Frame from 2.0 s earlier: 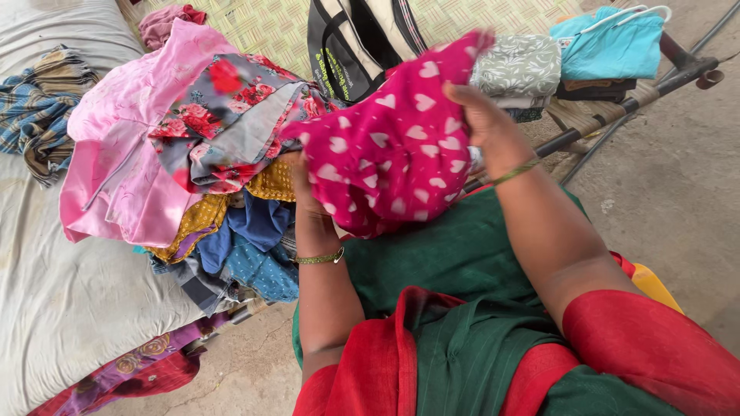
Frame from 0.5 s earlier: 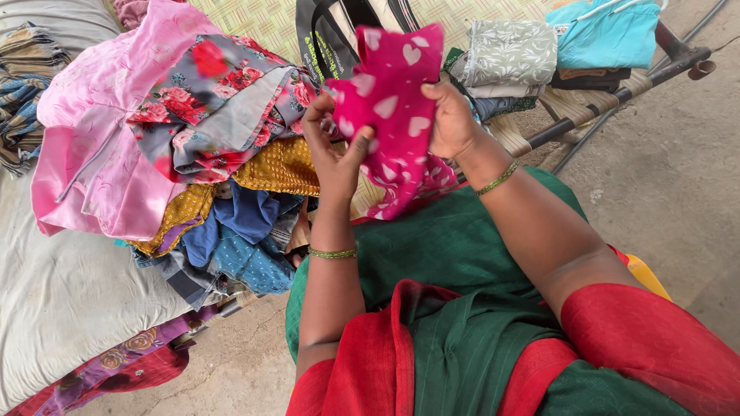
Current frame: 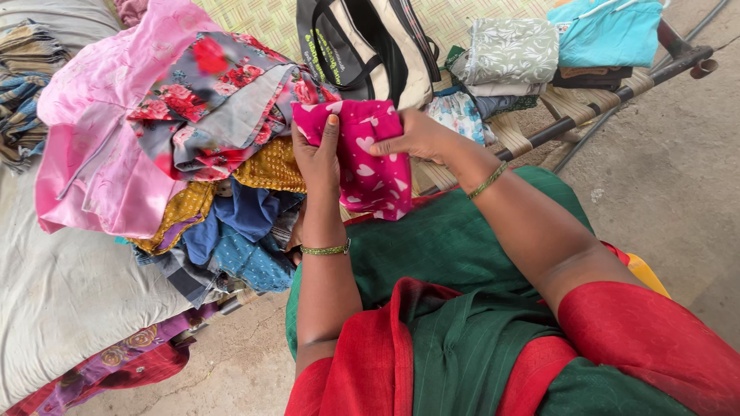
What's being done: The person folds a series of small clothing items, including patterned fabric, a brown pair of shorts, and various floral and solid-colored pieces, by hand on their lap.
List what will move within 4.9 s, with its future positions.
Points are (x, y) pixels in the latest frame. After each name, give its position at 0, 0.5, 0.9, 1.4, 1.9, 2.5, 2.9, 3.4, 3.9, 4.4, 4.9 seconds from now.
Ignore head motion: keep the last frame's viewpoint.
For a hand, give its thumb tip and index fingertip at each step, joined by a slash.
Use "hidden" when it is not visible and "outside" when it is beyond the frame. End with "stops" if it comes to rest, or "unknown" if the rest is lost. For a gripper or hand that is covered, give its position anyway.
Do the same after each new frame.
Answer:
magenta heart-print garment: (364, 156) (371, 153) (363, 107) (403, 125) (410, 179) (443, 113) (441, 131) (429, 164) stops
grey garment with red flowers: (222, 106) (222, 106) (222, 106) (222, 106) (222, 106) (222, 106) (225, 118) (240, 118) (390, 128) (351, 155) (367, 161)
left hand: (333, 117)/(315, 106) (334, 123)/(314, 106) (327, 128)/(295, 111) (402, 160)/(398, 137) (388, 168)/(393, 152) (362, 140)/(347, 113) (259, 147)/(236, 160) (308, 134)/(294, 134) (344, 131)/(333, 119) (295, 142)/(294, 119) (315, 133)/(313, 114)
right hand: (374, 141)/(372, 129) (380, 147)/(381, 99) (391, 130)/(397, 73) (406, 120)/(405, 68) (400, 173)/(377, 126) (461, 163)/(432, 143) (455, 171)/(429, 150) (382, 175)/(370, 131) (464, 61)/(420, 56) (386, 155)/(396, 158) (406, 122)/(403, 121)

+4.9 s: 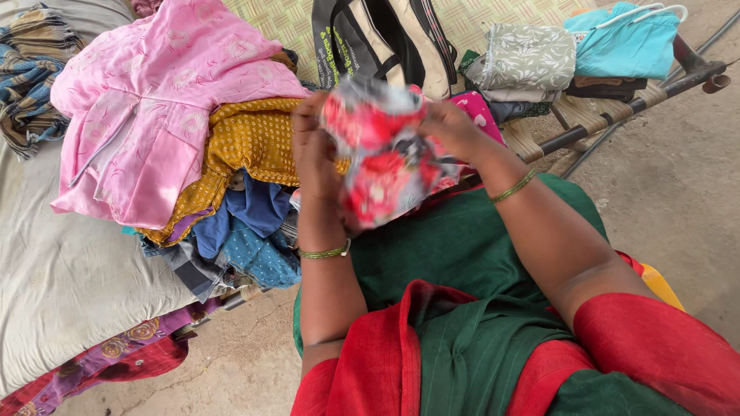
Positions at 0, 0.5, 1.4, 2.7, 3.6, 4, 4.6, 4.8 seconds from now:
grey garment with red flowers: (379, 150) (427, 109) (390, 130) (392, 147) hidden (356, 249) (371, 170) (328, 171)
left hand: (324, 126)/(324, 108) (361, 139)/(360, 113) (305, 127)/(301, 126) (339, 160)/(316, 144) (255, 169)/(270, 172) (401, 193)/(402, 158) (341, 148)/(334, 141) (256, 154)/(245, 158)
right hand: (415, 119)/(411, 118) (490, 57)/(453, 46) (444, 95)/(445, 71) (431, 123)/(425, 77) (497, 180)/(476, 193) (419, 197)/(421, 177) (393, 187)/(391, 127) (378, 199)/(364, 137)

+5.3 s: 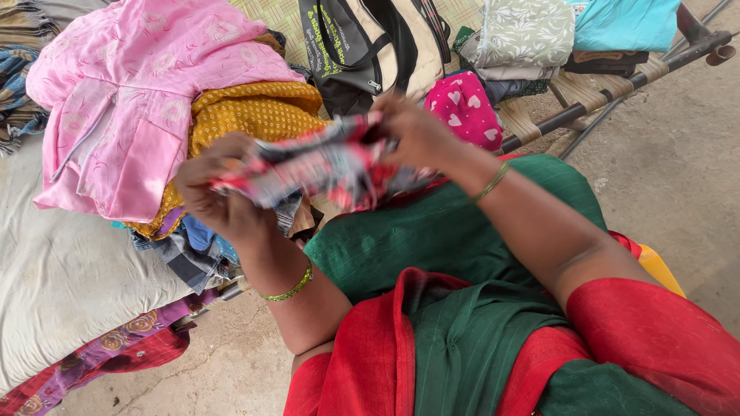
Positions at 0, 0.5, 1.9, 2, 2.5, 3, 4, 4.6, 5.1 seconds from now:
grey garment with red flowers: (324, 164) (295, 153) (344, 161) (342, 125) (442, 206) (398, 205) (314, 185) (360, 141) (393, 113)
left hand: (239, 175)/(230, 171) (136, 170)/(134, 168) (211, 175)/(233, 170) (218, 181)/(235, 172) (259, 131)/(265, 129) (266, 175)/(275, 175) (237, 152)/(243, 132) (310, 140)/(274, 103) (369, 125)/(338, 106)
right hand: (376, 164)/(371, 144) (382, 144)/(374, 116) (400, 133)/(388, 118) (443, 73)/(440, 65) (596, 266)/(554, 252) (452, 167)/(432, 155) (357, 246)/(336, 193) (395, 177)/(390, 140) (405, 135)/(405, 98)

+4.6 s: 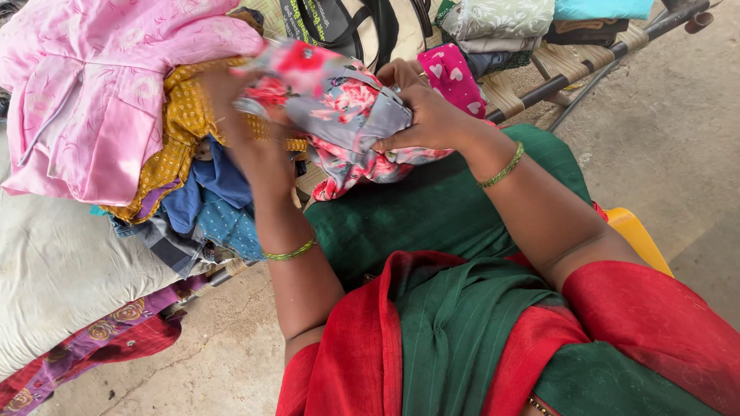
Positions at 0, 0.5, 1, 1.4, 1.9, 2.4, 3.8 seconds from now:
grey garment with red flowers: (341, 116) (375, 86) (383, 103) (383, 110) (387, 93) (418, 95) (437, 44)
left hand: (288, 115)/(249, 77) (350, 99)/(317, 79) (329, 112)/(341, 72) (345, 136)/(344, 78) (382, 140)/(318, 58) (408, 160)/(406, 121) (397, 123)/(381, 81)
right hand: (380, 153)/(373, 115) (388, 108)/(388, 70) (393, 110)/(390, 65) (400, 124)/(392, 88) (405, 107)/(416, 35) (421, 80)/(455, 10) (465, 73)/(436, 52)

